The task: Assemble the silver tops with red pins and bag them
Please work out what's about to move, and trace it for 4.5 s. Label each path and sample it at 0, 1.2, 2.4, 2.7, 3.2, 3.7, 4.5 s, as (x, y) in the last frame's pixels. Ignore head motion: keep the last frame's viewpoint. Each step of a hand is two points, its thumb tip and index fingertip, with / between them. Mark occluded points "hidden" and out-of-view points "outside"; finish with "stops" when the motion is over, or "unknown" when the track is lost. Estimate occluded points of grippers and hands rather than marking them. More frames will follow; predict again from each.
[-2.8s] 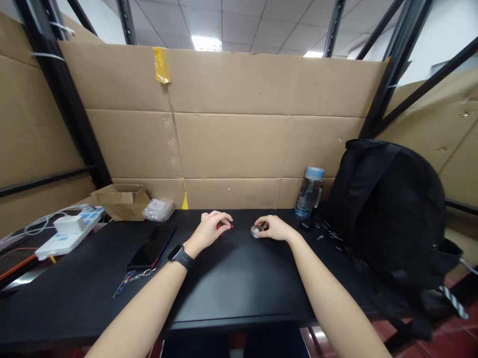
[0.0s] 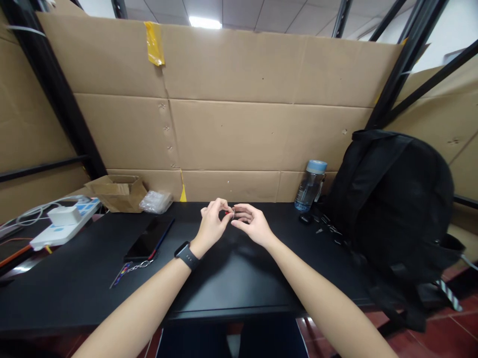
silver top disc: (232, 215) (233, 214) (240, 242) stops
silver top disc: hidden hidden hidden (254, 223) (255, 224) (255, 222) (236, 213)
red pin: (229, 214) (230, 214) (242, 237) stops
left hand: (230, 214)/(229, 209) (230, 213)/(228, 209) (219, 220)/(223, 215) (213, 230)/(214, 227) (219, 227)/(218, 229) (214, 208)/(213, 209) (231, 214)/(232, 214)
right hand: (233, 223)/(235, 208) (235, 223)/(235, 215) (245, 237)/(244, 238) (252, 230)/(246, 222) (257, 229)/(252, 223) (256, 226)/(251, 219) (237, 223)/(237, 207)

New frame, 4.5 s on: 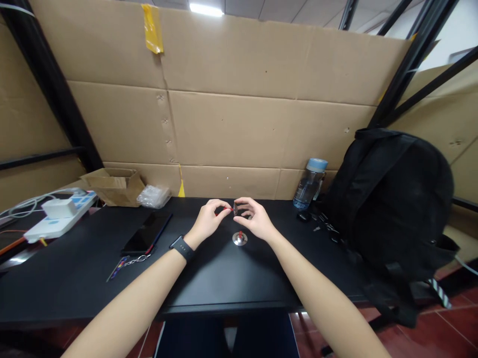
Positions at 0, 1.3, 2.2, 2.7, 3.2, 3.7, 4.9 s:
silver top disc: (235, 209) (236, 222) (229, 237) stops
red pin: (231, 210) (237, 209) (229, 233) stops
small clear plastic bag: hidden hidden hidden hidden (154, 194) (159, 190) (236, 209)
left hand: (230, 210)/(231, 210) (234, 215)/(237, 209) (231, 233)/(229, 233) (162, 199)/(154, 193) (166, 201)/(159, 194) (163, 191)/(158, 182) (231, 231)/(227, 235)
right hand: (236, 219)/(236, 203) (239, 216)/(238, 217) (242, 235)/(242, 236) (241, 234)/(239, 230) (241, 238)/(237, 233) (243, 239)/(239, 234) (248, 237)/(246, 236)

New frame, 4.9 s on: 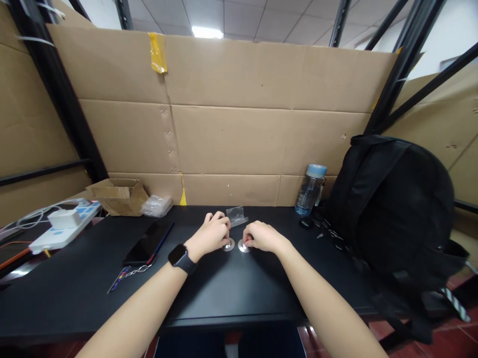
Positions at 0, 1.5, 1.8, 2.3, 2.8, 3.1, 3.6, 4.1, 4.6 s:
silver top disc: (243, 246) (238, 219) (248, 209) (253, 210) (255, 227) (256, 229) (253, 238) (246, 235) (241, 233)
silver top disc: (229, 245) hidden (256, 229) (256, 229) (248, 229) (249, 234) hidden hidden hidden
red pin: (246, 242) hidden (244, 208) (247, 207) (253, 226) (253, 229) hidden hidden hidden
small clear plastic bag: (236, 216) (236, 216) (236, 216) (238, 219) (243, 241) (240, 233) (238, 230) (236, 232) (237, 236)
left hand: (231, 240)/(228, 244) (232, 216)/(232, 217) (233, 226)/(234, 213) (235, 229)/(235, 232) (232, 250)/(240, 251) (233, 254)/(244, 248) (228, 245)/(243, 250) (225, 246)/(241, 252) (224, 245)/(241, 252)
right hand: (249, 245)/(247, 245) (240, 216)/(238, 209) (250, 207)/(250, 201) (249, 210)/(252, 201) (252, 235)/(245, 225) (254, 241)/(248, 233) (254, 250)/(252, 241) (246, 248)/(246, 240) (241, 238)/(240, 229)

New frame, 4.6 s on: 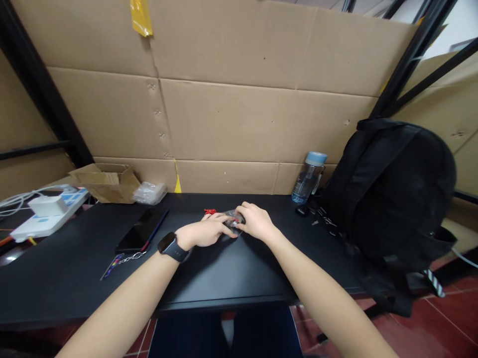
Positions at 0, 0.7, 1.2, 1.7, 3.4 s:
small clear plastic bag: (234, 223) (234, 224) (232, 214) (232, 223) (194, 197)
left hand: (221, 232)/(238, 239) (224, 228)/(229, 223) (223, 219)/(224, 213) (223, 224)/(225, 214) (190, 199)/(186, 202)
right hand: (238, 225)/(237, 216) (246, 222)/(241, 219) (243, 218)/(242, 218) (245, 222)/(238, 218) (238, 212)/(236, 206)

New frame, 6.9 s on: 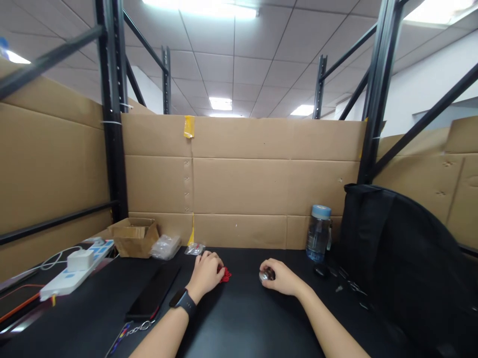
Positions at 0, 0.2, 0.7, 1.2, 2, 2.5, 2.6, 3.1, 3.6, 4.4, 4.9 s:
silver top disc: (265, 275) (265, 275) (265, 276) (265, 277) (251, 262) (246, 267) (246, 267) (246, 267) (247, 268) (245, 287) (248, 297)
red pin: hidden hidden hidden (240, 275) (238, 260) (243, 267) (243, 267) (245, 266) (245, 268) (249, 285) (247, 291)
left hand: (223, 267)/(223, 270) (222, 266)/(223, 269) (226, 266)/(227, 266) (241, 276)/(239, 274) (236, 259)/(238, 261) (243, 266)/(243, 267) (242, 266)/(244, 267) (242, 267)/(244, 269) (244, 268)/(245, 270) (240, 275)/(244, 268) (225, 281)/(227, 276)
right hand: (267, 284)/(262, 274) (268, 284)/(263, 274) (268, 285)/(262, 273) (267, 284)/(262, 272) (252, 273)/(252, 256) (247, 279)/(247, 259) (247, 279)/(247, 259) (246, 279)/(249, 265) (249, 270)/(249, 273) (252, 285)/(253, 287) (263, 282)/(257, 272)

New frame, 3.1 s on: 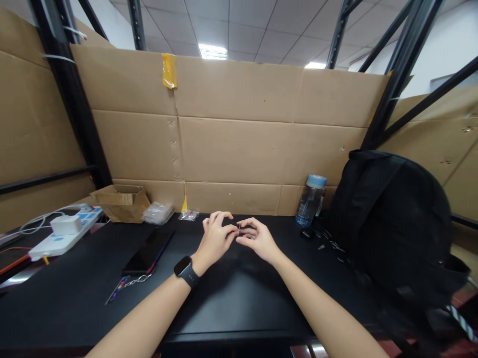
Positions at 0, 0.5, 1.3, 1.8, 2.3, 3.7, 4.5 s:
silver top disc: (239, 231) (239, 231) (237, 248) (239, 255) stops
silver top disc: hidden hidden hidden (255, 238) (256, 238) (239, 229) (238, 229)
red pin: (238, 230) (238, 231) (241, 245) (239, 251) stops
left hand: (234, 230)/(237, 233) (237, 231)/(237, 234) (233, 238)/(236, 232) (218, 242)/(220, 238) (222, 234)/(221, 235) (234, 229)/(235, 230) (235, 229)/(236, 230)
right hand: (239, 241)/(242, 229) (241, 233)/(241, 236) (244, 246)/(245, 247) (254, 243)/(249, 235) (256, 243)/(253, 236) (238, 239)/(242, 220) (241, 232)/(240, 233)

